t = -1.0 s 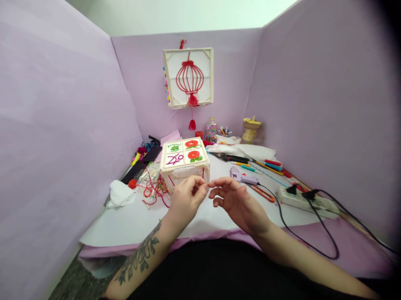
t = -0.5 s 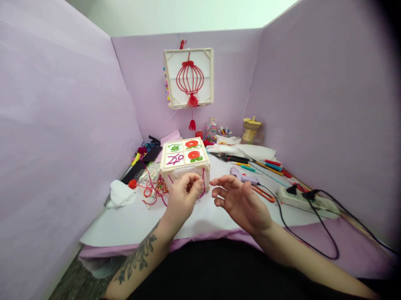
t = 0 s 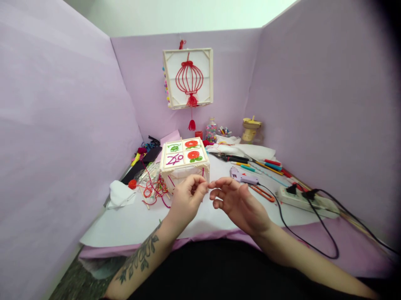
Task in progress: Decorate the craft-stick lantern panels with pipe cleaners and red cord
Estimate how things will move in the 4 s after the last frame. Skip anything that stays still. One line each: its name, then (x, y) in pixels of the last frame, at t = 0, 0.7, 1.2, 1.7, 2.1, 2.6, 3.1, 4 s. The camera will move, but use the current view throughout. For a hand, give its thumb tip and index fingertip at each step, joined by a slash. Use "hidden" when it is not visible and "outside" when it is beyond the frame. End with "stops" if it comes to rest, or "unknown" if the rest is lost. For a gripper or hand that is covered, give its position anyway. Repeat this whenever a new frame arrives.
right hand: (243, 184)/(220, 185) (262, 171)/(242, 171) (259, 171)/(238, 172) (248, 180)/(224, 185) (244, 193)/(219, 192) (246, 184)/(222, 188) stops

